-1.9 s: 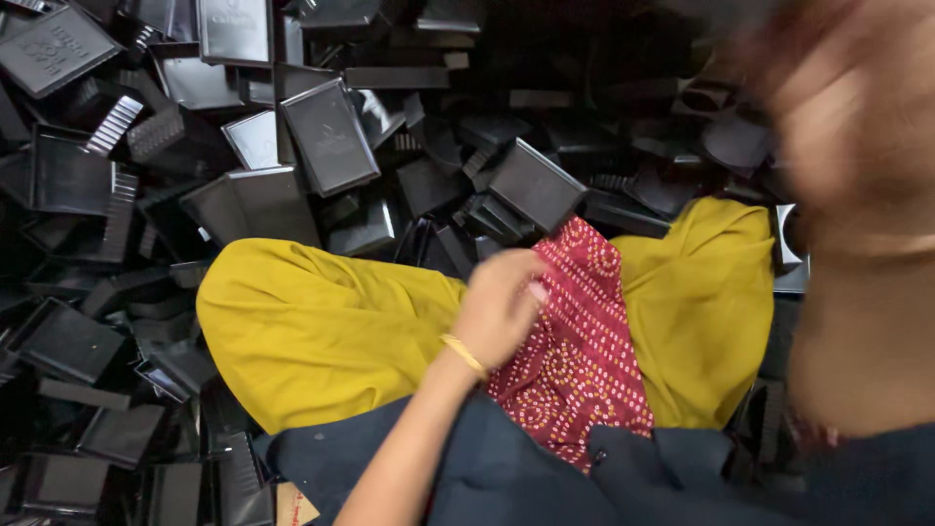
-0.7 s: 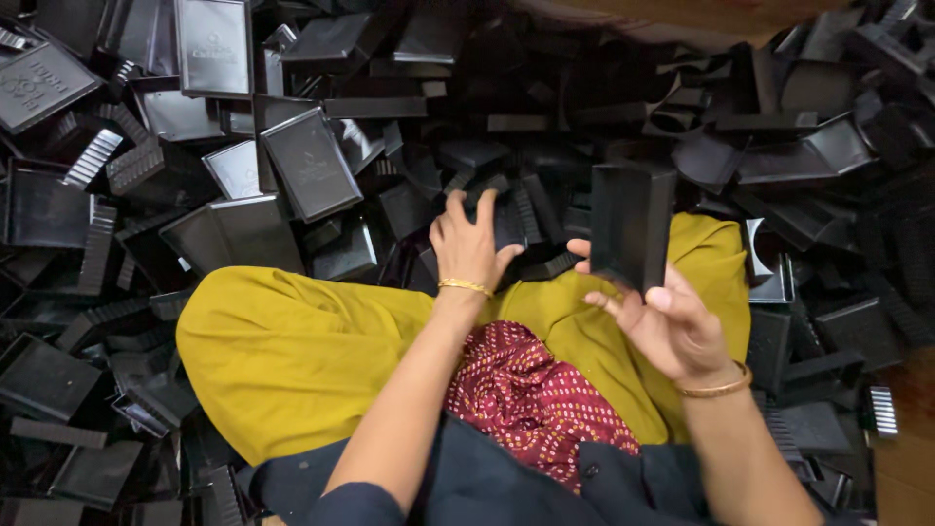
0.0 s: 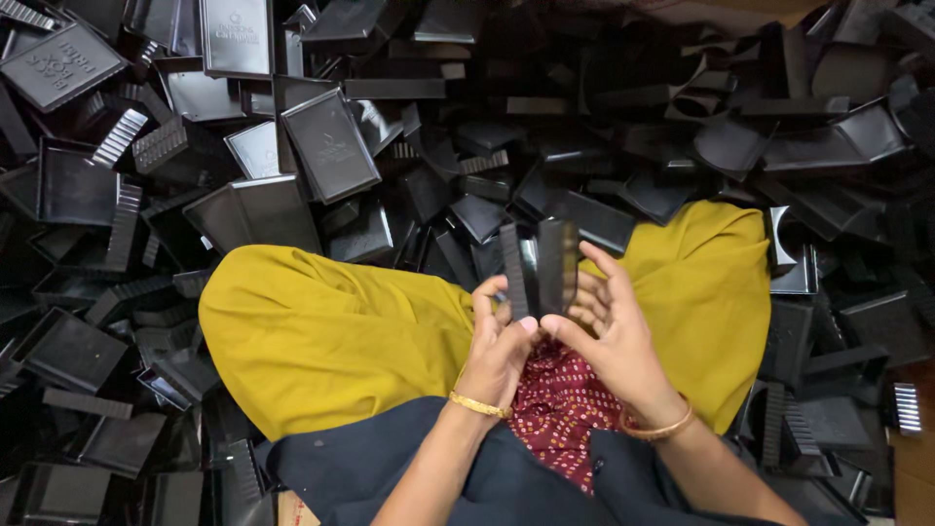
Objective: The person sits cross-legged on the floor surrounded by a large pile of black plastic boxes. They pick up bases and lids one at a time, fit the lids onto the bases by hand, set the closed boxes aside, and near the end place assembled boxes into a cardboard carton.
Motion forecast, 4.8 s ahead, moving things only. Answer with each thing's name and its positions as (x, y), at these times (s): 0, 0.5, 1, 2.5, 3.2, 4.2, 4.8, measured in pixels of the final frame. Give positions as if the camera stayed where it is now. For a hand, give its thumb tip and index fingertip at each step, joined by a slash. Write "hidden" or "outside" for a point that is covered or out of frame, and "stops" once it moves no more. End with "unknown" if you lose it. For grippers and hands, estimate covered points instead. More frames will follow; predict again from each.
black plastic box lid: (557, 267) (554, 270) (537, 327) hidden hidden hidden hidden
ribbed black box base: (519, 272) (524, 274) (550, 313) hidden hidden hidden hidden
ribbed black box base: hidden hidden hidden (492, 294) (502, 312) hidden hidden
black embossed box lid: (330, 145) (330, 145) (330, 145) (546, 280) (494, 330) hidden hidden
black plastic box half: hidden hidden hidden hidden (525, 276) (479, 298) (484, 301)
ribbed black box base: hidden hidden hidden (400, 234) (400, 234) (520, 259) (504, 286)
left hand: (529, 325)/(509, 281) (545, 330)/(512, 254) (520, 335)/(492, 249) (461, 253)/(488, 221) (451, 252)/(453, 276) (432, 242)/(479, 227) (448, 244)/(485, 224)
right hand: (550, 322)/(581, 246) (557, 332)/(572, 274) (595, 324)/(558, 316) (536, 295)/(551, 239) (515, 361)/(525, 331) (554, 272)/(548, 221) (508, 318)/(515, 252)

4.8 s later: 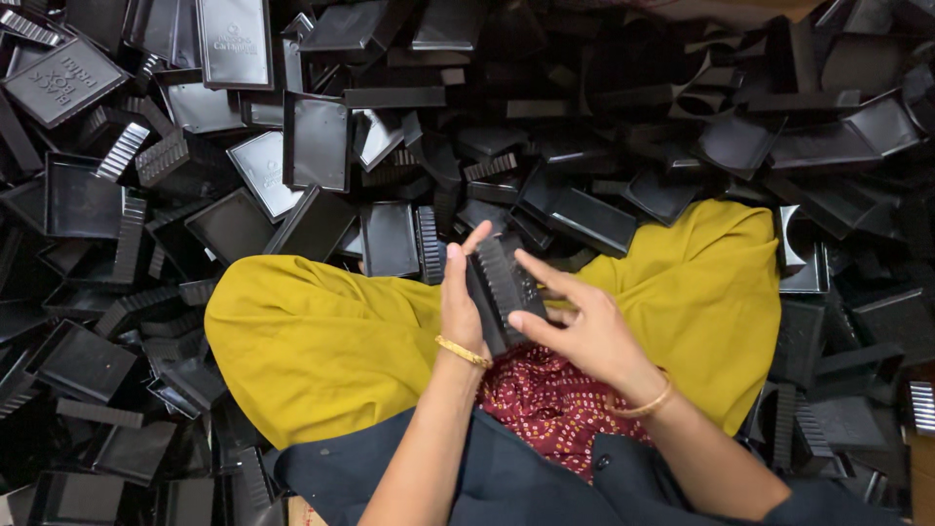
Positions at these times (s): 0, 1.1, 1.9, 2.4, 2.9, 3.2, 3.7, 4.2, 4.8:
black plastic box half: (488, 304) (507, 318) hidden hidden hidden hidden hidden hidden hidden
ribbed black box base: (399, 240) (399, 240) (422, 237) (500, 290) (504, 303) (501, 309) (497, 345) hidden hidden
black plastic box lid: hidden hidden (383, 221) (472, 304) (491, 310) (505, 294) (497, 327) hidden hidden
ribbed black box base: hidden hidden hidden hidden hidden hidden (456, 266) (460, 224) (508, 306)
black plastic box lid: (592, 222) (592, 222) (592, 222) (592, 222) (592, 222) (592, 222) (592, 222) (573, 214) (534, 293)
left hand: (451, 248)/(488, 226) (445, 247)/(461, 266) (399, 216)/(359, 175) (446, 257)/(479, 244) (459, 265)/(492, 239) (454, 257)/(450, 276) (442, 239)/(428, 231) (454, 251)/(443, 221) (471, 248)/(513, 226)
right hand: (512, 322)/(519, 255) (528, 339)/(526, 305) (412, 255)/(428, 207) (507, 328)/(526, 264) (520, 337)/(523, 275) (526, 345)/(513, 305) (527, 354)/(542, 330) (560, 237)/(574, 199) (543, 317)/(553, 257)

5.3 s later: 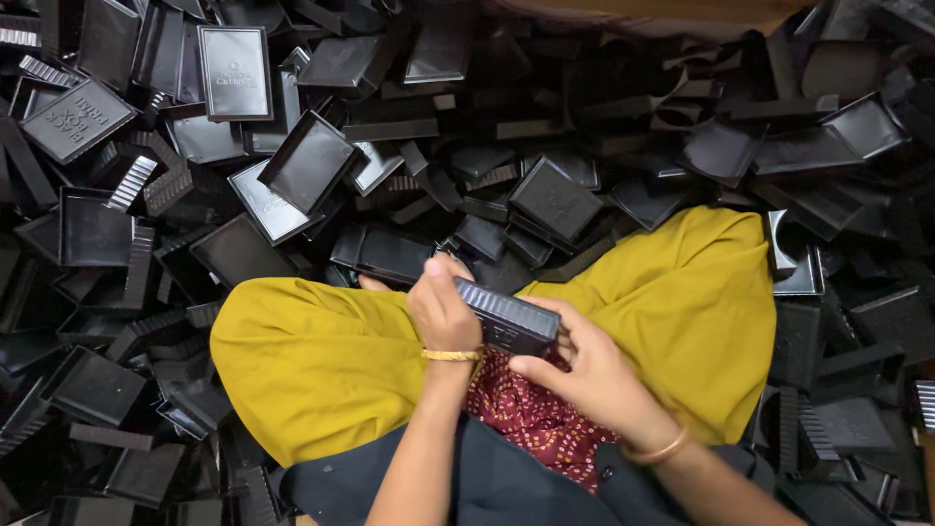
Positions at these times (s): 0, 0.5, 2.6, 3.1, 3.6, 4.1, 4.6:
ribbed black box base: (505, 310) (561, 193) hidden hidden hidden hidden hidden
black plastic box lid: (501, 329) (561, 203) hidden hidden hidden hidden hidden
black plastic box lid: hidden hidden (433, 276) (456, 274) (483, 304) (489, 354) (474, 217)
ribbed black box base: hidden hidden hidden (489, 240) (514, 303) (504, 348) (474, 207)
left hand: (431, 260)/(467, 283) (457, 224)/(447, 215) (365, 234)/(415, 200) (418, 241)/(447, 215) (446, 261)/(480, 233) (470, 272)/(478, 276) (429, 229)/(450, 235)
right hand: (528, 361)/(528, 307) (545, 190)/(576, 145) (554, 74)/(556, 55) (501, 244)/(510, 210) (522, 323)/(531, 259) (516, 334)/(499, 318) (528, 241)/(567, 225)

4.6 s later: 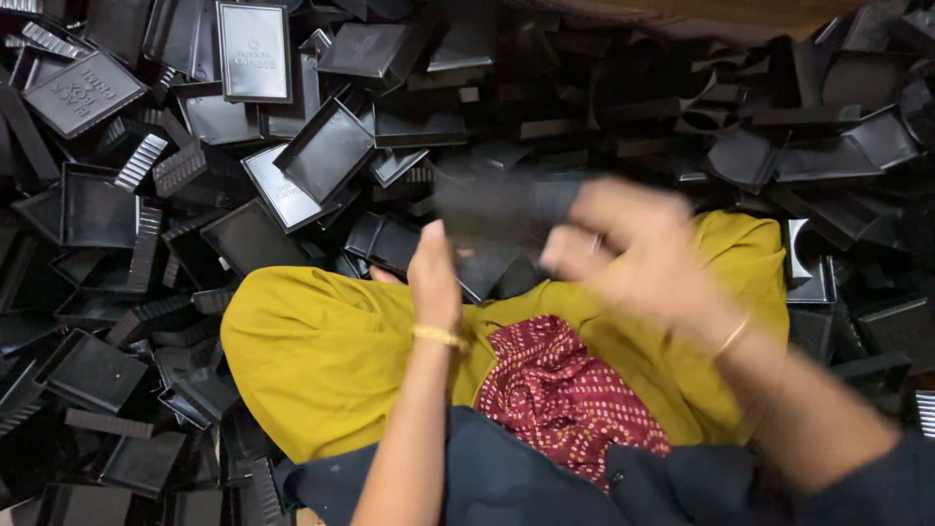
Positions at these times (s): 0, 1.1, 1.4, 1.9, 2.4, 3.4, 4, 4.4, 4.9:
black plastic box lid: hidden (518, 280) (527, 308) (510, 283) (483, 333) hidden hidden hidden hidden
ribbed black box base: hidden (497, 284) (505, 320) (494, 292) (482, 313) hidden hidden hidden hidden
ribbed black box base: hidden hidden hidden hidden (493, 252) (497, 248) (500, 306) (504, 309) (522, 355)
black plastic box lid: hidden hidden (560, 232) (560, 232) (560, 232) (577, 218) (522, 297) (519, 301) (530, 346)
left hand: (442, 222)/(461, 230) (469, 243)/(496, 219) (459, 241)/(494, 242) (456, 256)/(488, 231) (417, 271)/(435, 291) (500, 266)/(492, 229) (458, 260)/(495, 242) (453, 268)/(496, 256) (442, 275)/(481, 304)
right hand: (548, 238)/(587, 224) (522, 320)/(532, 252) (531, 324)/(512, 287) (518, 331)/(518, 269) (511, 353)/(523, 326) (593, 254)/(616, 227) (528, 348)/(544, 283) (524, 354)/(533, 296) (553, 375)/(527, 338)

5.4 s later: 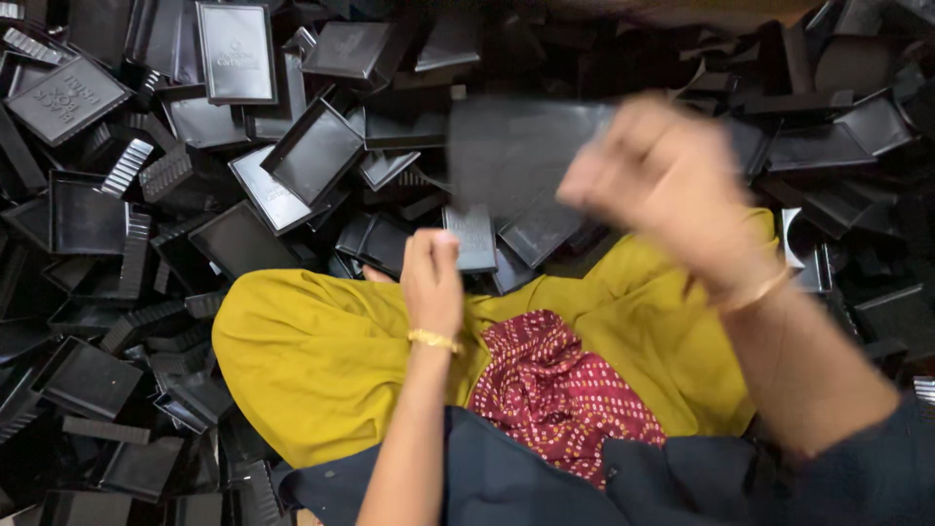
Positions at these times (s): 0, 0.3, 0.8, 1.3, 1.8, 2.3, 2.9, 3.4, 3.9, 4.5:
black embossed box lid: (470, 238) (470, 226) (503, 299) (535, 302) (526, 307) (513, 333) hidden hidden hidden hidden
ribbed black box base: hidden hidden hidden (564, 284) (538, 300) (516, 315) hidden hidden hidden hidden
ribbed black box base: (542, 234) (542, 234) (542, 234) (542, 234) (542, 234) (542, 234) (532, 232) (479, 294) (516, 299) (528, 297)
black plastic box lid: (406, 118) (406, 118) (406, 118) (406, 118) (406, 118) (406, 118) (406, 118) (533, 279) (563, 285) (547, 289)
left hand: (450, 232)/(455, 238) (507, 247)/(475, 178) (479, 263)/(496, 242) (486, 248)/(524, 239) (482, 259)/(520, 249) (449, 266)/(467, 282) (537, 266)/(518, 236) (454, 259)/(465, 234) (484, 252)/(514, 240) (494, 246)/(532, 227)
right hand: (572, 188)/(586, 173) (582, 206)/(576, 176) (657, 208)/(639, 160) (588, 276)/(585, 233) (544, 341)/(554, 273) (532, 358)/(538, 322) (474, 128)/(499, 113) (525, 252)/(517, 225) (557, 299)/(573, 278) (538, 327)/(551, 262)

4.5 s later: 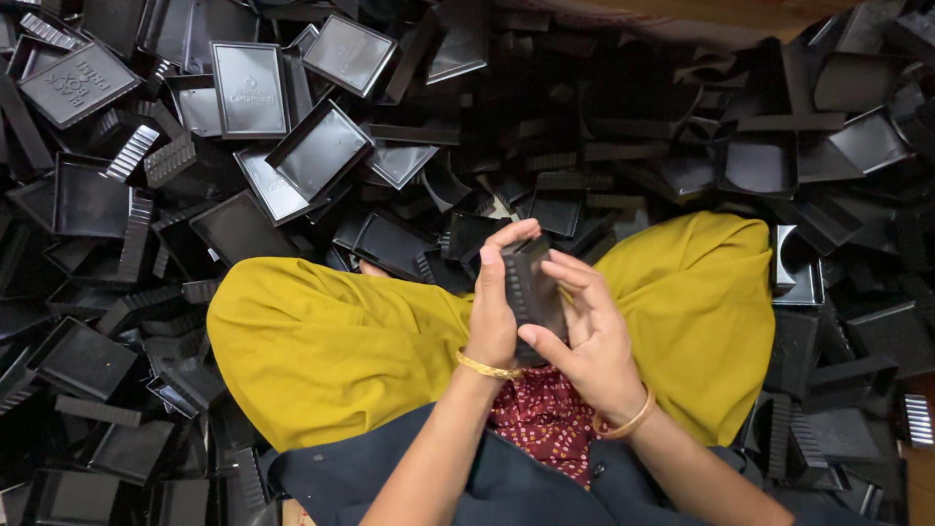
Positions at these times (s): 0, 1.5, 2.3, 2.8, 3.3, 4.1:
ribbed black box base: (520, 300) (489, 327) hidden hidden hidden hidden
black plastic box lid: (541, 292) (499, 319) hidden hidden hidden hidden
black plastic box base: (392, 245) (392, 245) (392, 245) (405, 253) (414, 250) (524, 301)
black plastic box lid: hidden hidden hidden (484, 183) (485, 227) (554, 277)
left hand: (490, 248)/(529, 231) (438, 263)/(482, 267) (456, 283)/(450, 261) (460, 290)/(452, 271) (458, 294)/(456, 282) (479, 246)/(497, 214)
right hand: (530, 331)/(547, 267) (519, 363)/(510, 322) (442, 189)/(402, 122) (465, 226)/(462, 179) (480, 250)/(478, 194) (552, 314)/(557, 236)

